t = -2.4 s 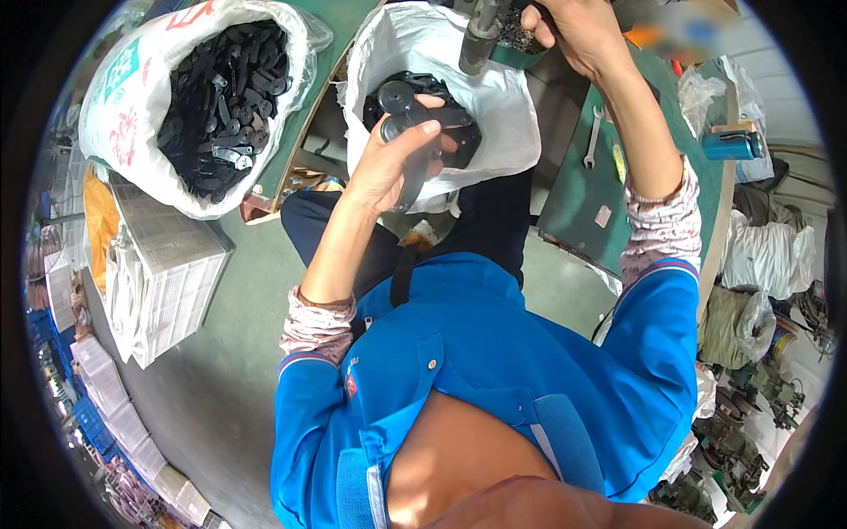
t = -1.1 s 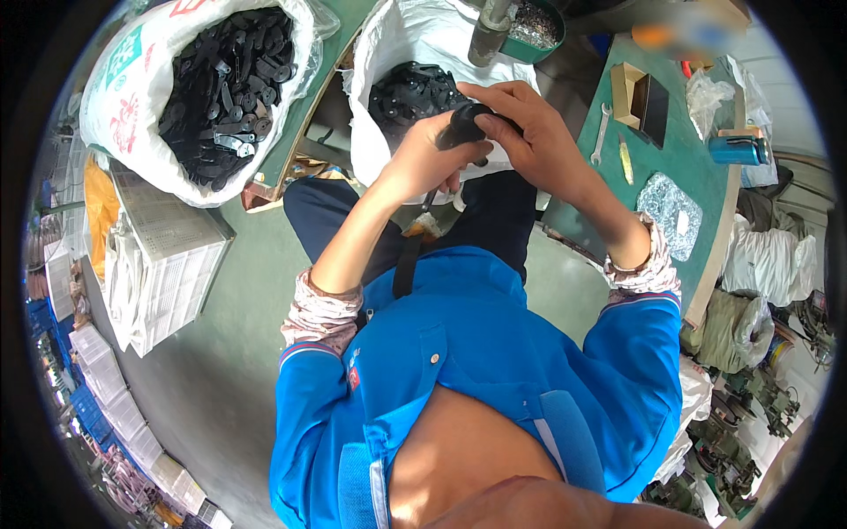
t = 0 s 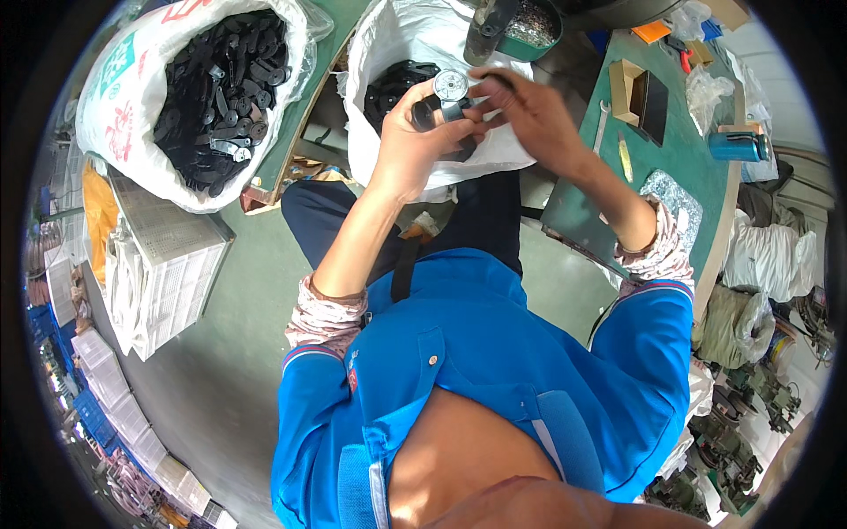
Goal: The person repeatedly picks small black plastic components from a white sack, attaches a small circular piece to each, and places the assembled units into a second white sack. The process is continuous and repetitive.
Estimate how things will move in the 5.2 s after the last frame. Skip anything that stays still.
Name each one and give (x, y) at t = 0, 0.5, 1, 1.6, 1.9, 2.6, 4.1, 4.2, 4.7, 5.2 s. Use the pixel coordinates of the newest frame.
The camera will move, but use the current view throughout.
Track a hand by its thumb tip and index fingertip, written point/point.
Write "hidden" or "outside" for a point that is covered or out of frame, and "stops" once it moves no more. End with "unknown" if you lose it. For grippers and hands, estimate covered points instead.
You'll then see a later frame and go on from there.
black plastic hinge assembly: (495, 85) (488, 84) outside outside hidden hidden hidden hidden hidden hidden
black plastic arm with round head: hidden (440, 121) (464, 120) (475, 151) (443, 179) (444, 187) (447, 190) (445, 187) (458, 185) (455, 184)
left hand: (470, 126)/(460, 88) (475, 126)/(468, 83) (441, 102)/(465, 90) (307, 159)/(301, 107) (232, 165)/(250, 98) (237, 155)/(263, 101) (222, 134)/(236, 97) (224, 124)/(227, 87) (234, 133)/(228, 92) (228, 120)/(217, 85)
right hand: (486, 86)/(475, 83) (510, 73)/(492, 49) outside (491, 158)/(481, 154) (462, 183)/(454, 181) (461, 193)/(452, 190) (463, 195)/(455, 193) (461, 194)/(453, 192) (470, 191)/(462, 191) (468, 190)/(458, 189)

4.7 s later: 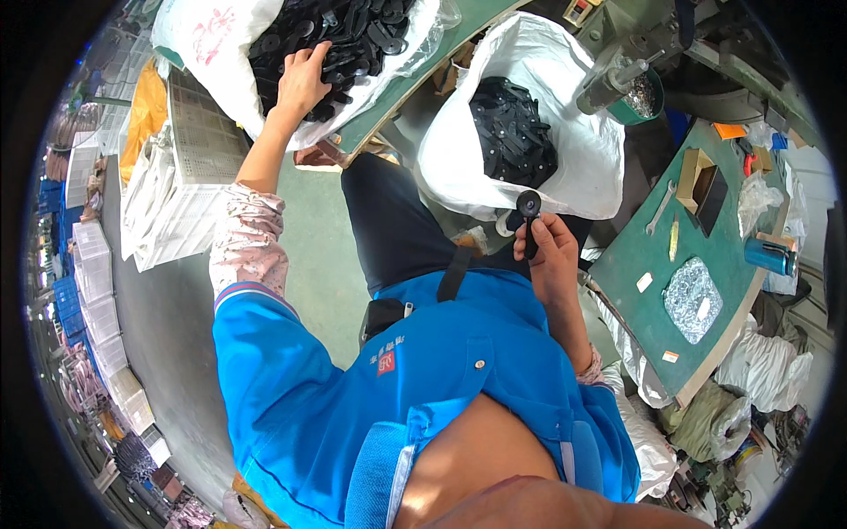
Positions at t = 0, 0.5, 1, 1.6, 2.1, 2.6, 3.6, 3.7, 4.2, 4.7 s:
black plastic arm with round head: (529, 214) (526, 212) (523, 213) (562, 165) (638, 135) (668, 80) hidden hidden hidden hidden
handful of black plastic arms: hidden hidden (312, 49) (407, 73) (529, 124) stops
black plastic hinge assembly: hidden hidden hidden hidden hidden hidden (610, 137) (593, 150) (656, 122) (670, 79)
left hand: (321, 82)/(331, 40) (322, 67)/(323, 29) (324, 58)/(301, 39) (397, 71)/(424, 71) (524, 120)/(564, 131) (539, 129)/(545, 113) (554, 154)/(538, 120) (559, 160)/(546, 124) (546, 143)/(534, 117) (542, 141)/(542, 116)
right hand: (539, 224)/(530, 221) (537, 222)/(528, 217) (532, 222)/(524, 210) (570, 172)/(560, 151) (644, 128)/(637, 110) (663, 38)/(650, 40) (613, 134)/(592, 130) (596, 143)/(579, 132) (667, 123)/(658, 99) (675, 39)/(659, 37)

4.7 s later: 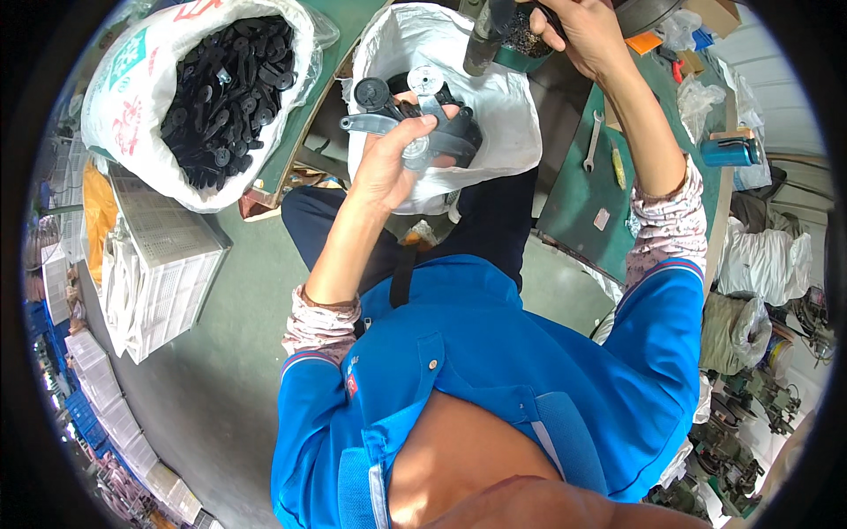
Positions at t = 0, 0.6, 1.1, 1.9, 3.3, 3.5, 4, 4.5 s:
handful of black plastic arms: (410, 116) (432, 131) (450, 146) (426, 129) (418, 122) (416, 123) (417, 111) (413, 112)
black plastic hinge assembly: (532, 8) (481, 27) hidden hidden hidden hidden hidden hidden
black plastic hinge assembly: hidden (478, 85) (466, 60) (480, 31) hidden hidden hidden hidden
black plastic hinge assembly: hidden hidden hidden hidden (474, 122) (497, 99) (516, 29) (483, 12)
left hand: (427, 121)/(424, 98) (462, 134)/(467, 114) (478, 147)/(480, 124) (441, 126)/(446, 97) (446, 120)/(433, 100) (440, 114)/(429, 96) (426, 102)/(432, 87) (417, 99)/(421, 84)
right hand: outside (471, 83)/(455, 77) (490, 57)/(476, 38) (469, 138)/(456, 97) (491, 112)/(478, 93) (506, 98)/(485, 92) outside (495, 49)/(481, 39)

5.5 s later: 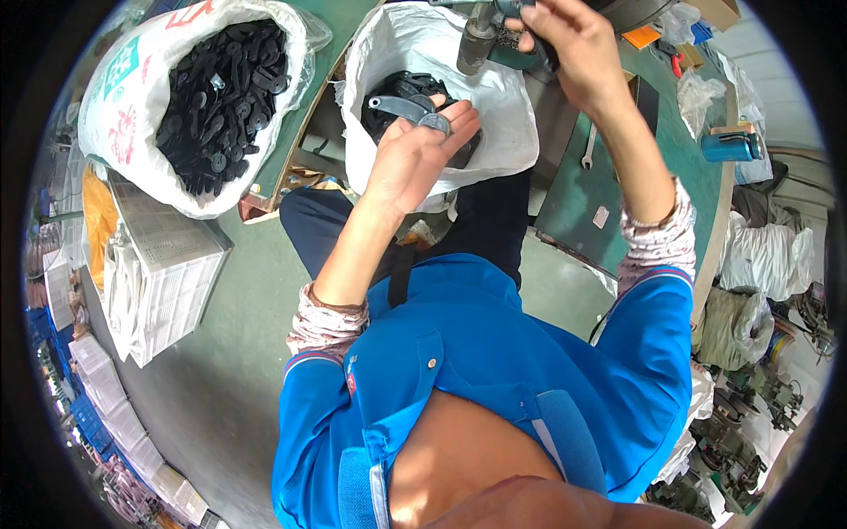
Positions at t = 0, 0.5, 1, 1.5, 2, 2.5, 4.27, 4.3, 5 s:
handful of black plastic arms: (412, 112) (423, 130) hidden hidden hidden hidden hidden hidden hidden
black plastic hinge assembly: hidden hidden (510, 90) (513, 33) (495, 11) (520, 1) hidden hidden hidden
handful of black plastic arms: hidden hidden hidden hidden hidden hidden (230, 69) (225, 70) (196, 94)
left hand: (435, 117)/(444, 97) (457, 140)/(467, 154) (444, 131)/(447, 115) (459, 133)/(471, 111) (443, 129)/(454, 117) (299, 82)/(285, 77) (237, 71)/(215, 49) (231, 72)/(208, 48) (203, 95)/(191, 82)
right hand: outside (495, 93)/(470, 65) (511, 98)/(488, 71) (517, 12)/outside outside (530, 7)/outside (458, 207)/(446, 195) (458, 207)/(445, 195) (443, 212)/(431, 201)

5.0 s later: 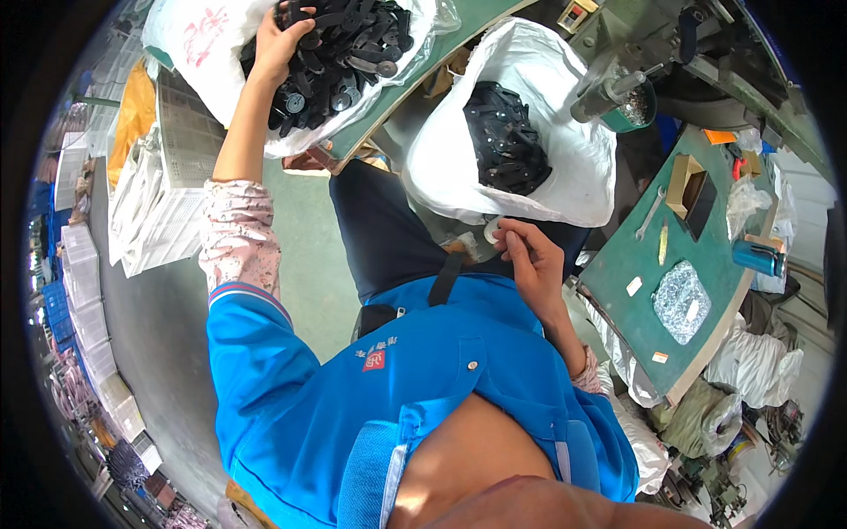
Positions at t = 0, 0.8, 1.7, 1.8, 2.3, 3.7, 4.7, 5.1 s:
handful of black plastic arms: (296, 19) (463, 163) (530, 202) (531, 200) (503, 151) (512, 138) stops
black plastic hinge assembly: hidden hidden (586, 157) (584, 156) (656, 89) hidden hidden hidden
black plastic hinge assembly: hidden hidden hidden hidden hidden hidden (633, 117) (637, 85)
left hand: (304, 22)/(295, 4) (469, 157)/(512, 111) (540, 231)/(578, 180) (538, 227)/(575, 176) (511, 121)/(517, 94) (536, 143)/(538, 125) (537, 149)/(538, 133) (537, 148)/(539, 137)
right hand: (511, 237)/(502, 222) (616, 128)/(601, 113) (610, 155)/(592, 133) (599, 152)/(588, 132) (666, 47)/(652, 50) (535, 159)/(548, 146) (642, 122)/(638, 102) (654, 48)/(641, 50)

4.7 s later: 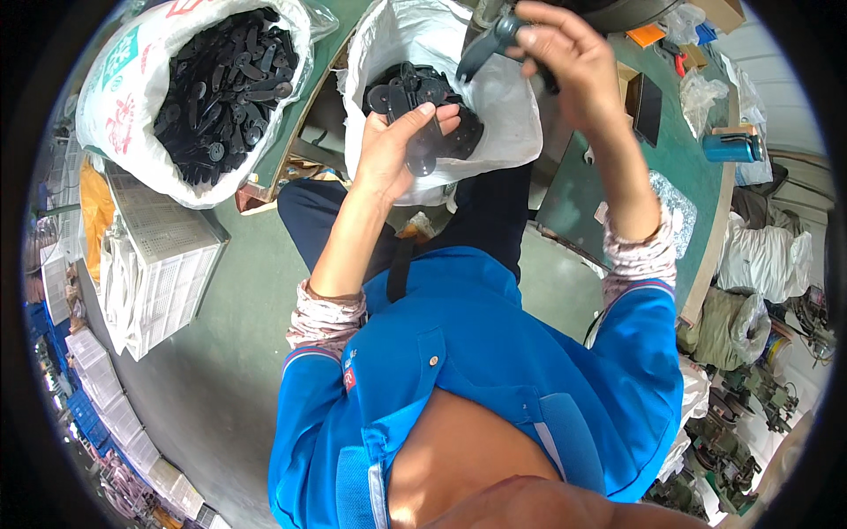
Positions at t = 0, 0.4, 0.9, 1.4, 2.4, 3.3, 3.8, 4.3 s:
handful of black plastic arms: (410, 116) (409, 114) (421, 116) (428, 123) (386, 111) hidden hidden hidden
black plastic hinge assembly: (504, 37) (506, 7) (466, 6) hidden hidden hidden hidden hidden
black plastic hinge assembly: hidden hidden (498, 63) (479, 56) hidden hidden hidden hidden
black plastic hinge assembly: hidden hidden hidden hidden (479, 58) (540, 12) (518, 5) hidden
black plastic arm with round head: hidden hidden hidden hidden hidden (433, 116) (471, 114) (502, 126)
left hand: (432, 110)/(432, 95) (430, 109)/(432, 98) (453, 111)/(451, 102) (447, 108)/(449, 101) (405, 90)/(404, 77) (447, 118)/(450, 94) (476, 137)/(475, 117) (255, 111)/(268, 59)
right hand: (521, 39)/(513, 23) outside (492, 63)/(474, 55) (501, 53)/(490, 30) (499, 74)/(501, 62) outside (474, 113)/(465, 104) (498, 131)/(491, 124)

